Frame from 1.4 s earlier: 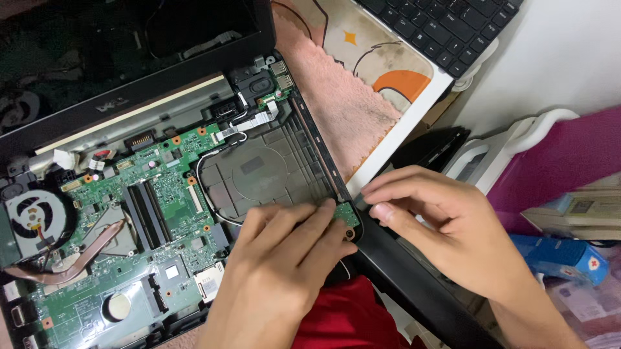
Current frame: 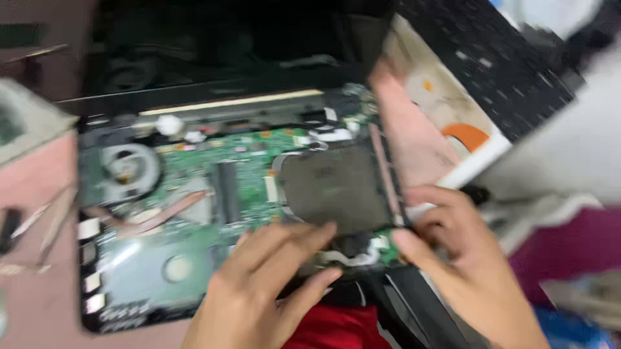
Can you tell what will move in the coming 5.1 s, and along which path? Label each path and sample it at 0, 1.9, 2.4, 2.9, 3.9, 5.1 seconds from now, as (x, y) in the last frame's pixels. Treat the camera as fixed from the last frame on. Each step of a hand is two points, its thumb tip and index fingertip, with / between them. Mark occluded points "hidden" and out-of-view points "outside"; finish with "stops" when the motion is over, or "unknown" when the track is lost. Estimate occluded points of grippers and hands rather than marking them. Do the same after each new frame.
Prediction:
right hand: (401, 244)/(407, 204) outside outside outside outside outside

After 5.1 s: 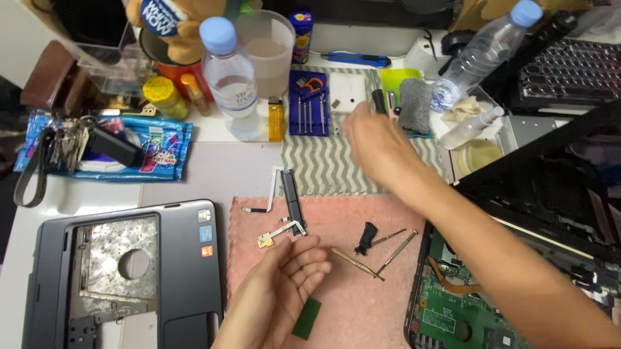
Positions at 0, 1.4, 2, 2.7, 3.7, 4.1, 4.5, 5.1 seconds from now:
pink cloth: (340, 286) (340, 286) (323, 299) (323, 314) (330, 303) (336, 290) stops
left hand: (285, 242)/(317, 246) (266, 250)/(260, 249) (248, 268)/(246, 289) (223, 282)/(244, 274) (220, 198)/(224, 194) (383, 322)/(424, 341) (397, 327)/(420, 341) (397, 326)/(405, 321)
right hand: (356, 134)/(356, 144) (359, 118)/(364, 121) (276, 252)/(263, 241) (281, 250)/(279, 249) (428, 306)/(422, 310) outside (457, 348)/(438, 335) (417, 263)/(406, 259)

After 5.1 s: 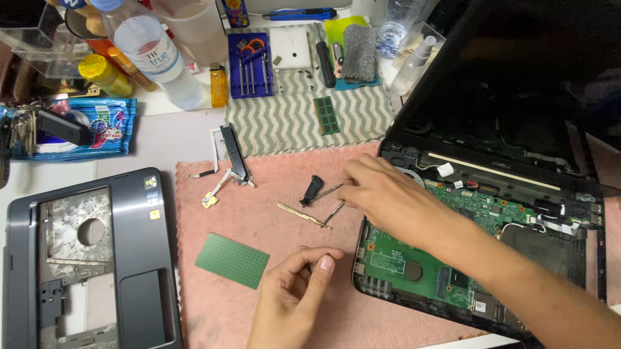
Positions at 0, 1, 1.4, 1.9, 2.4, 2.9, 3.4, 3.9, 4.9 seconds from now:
silver precision screwdriver: (336, 210) (558, 290) outside outside outside outside hidden hidden hidden
left hand: (331, 265)/(344, 262) (466, 284)/(469, 273) (560, 312)/(567, 314) outside (572, 238)/(579, 226) (595, 242)/(589, 240) (486, 267)/(498, 249) (475, 259)/(484, 250) (453, 242)/(448, 281)
right hand: (361, 209)/(350, 205) (583, 296)/(571, 296) outside outside outside outside (593, 219)/outside (594, 223)/outside (596, 218)/outside

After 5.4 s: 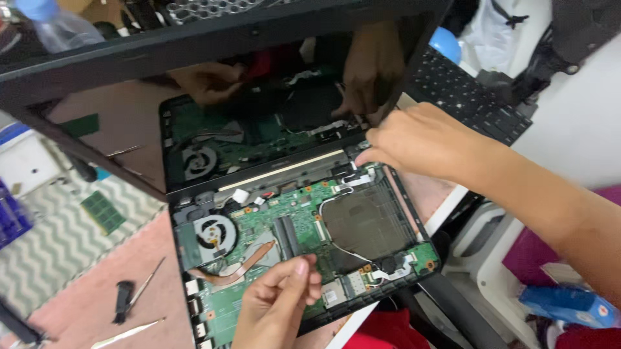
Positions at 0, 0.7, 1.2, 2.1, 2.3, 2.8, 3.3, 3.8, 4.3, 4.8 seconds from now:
silver precision screwdriver: hidden hidden (342, 243) (361, 306) (369, 315) (370, 283) (358, 295) (364, 293) hidden hidden
left hand: (304, 273)/(319, 264) (294, 258)/(320, 255) (278, 245)/(318, 233) (329, 293)/(347, 286) (339, 300)/(347, 285) (334, 308)/(333, 308) (343, 308)/(346, 303) (343, 308)/(348, 302) (341, 300)/(345, 300) (329, 273)/(326, 279)
right hand: (359, 166)/(394, 152) (365, 163)/(393, 159) (357, 253)/(349, 230) (345, 284)/(337, 281) (353, 294)/(337, 288) (398, 288)/(384, 272) (388, 304)/(364, 294) (391, 301)/(365, 295) (382, 309)/(371, 297) (351, 272)/(337, 271)

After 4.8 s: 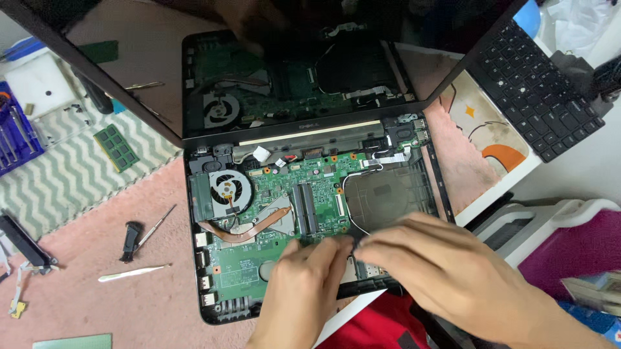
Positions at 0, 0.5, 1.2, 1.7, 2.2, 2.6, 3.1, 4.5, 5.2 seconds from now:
silver precision screwdriver: hidden hidden hidden hidden hidden hidden hidden (343, 245) (367, 229)
left hand: (347, 255)/(343, 260) (337, 244)/(328, 260) (267, 245)/(307, 211) (275, 285)/(285, 223) (261, 264)/(278, 223) (266, 256)/(285, 248) (249, 234)/(266, 265) (285, 239)/(301, 205) (334, 222)/(346, 193)
right hand: (380, 263)/(363, 259) (374, 240)/(333, 227) (366, 241)/(377, 241) (379, 207)/(370, 236) (349, 240)/(372, 236) (349, 237)/(372, 235) (344, 232)/(383, 228) (361, 263)/(352, 243) (381, 237)/(378, 231)

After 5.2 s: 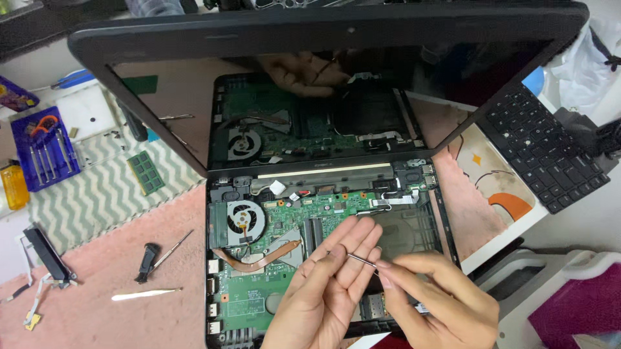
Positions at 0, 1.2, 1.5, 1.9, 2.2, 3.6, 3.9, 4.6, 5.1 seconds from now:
silver precision screwdriver: (373, 264) (387, 261) (393, 255) (408, 243) (380, 256) hidden hidden (380, 190) (400, 189)
left hand: (341, 255)/(354, 226) (359, 261)/(368, 233) (363, 259)/(370, 231) (349, 259)/(360, 233) (316, 263)/(352, 232) (284, 255)/(294, 218) (283, 254)/(320, 255) (339, 262)/(333, 261) (358, 250)/(346, 247)
right hand: (385, 273)/(383, 267) (398, 270)/(394, 266) (402, 266)/(400, 260) (409, 254)/(411, 238) (381, 271)/(389, 257) (367, 204)/(365, 196) (366, 199)/(362, 195) (380, 202)/(376, 178) (409, 198)/(401, 191)

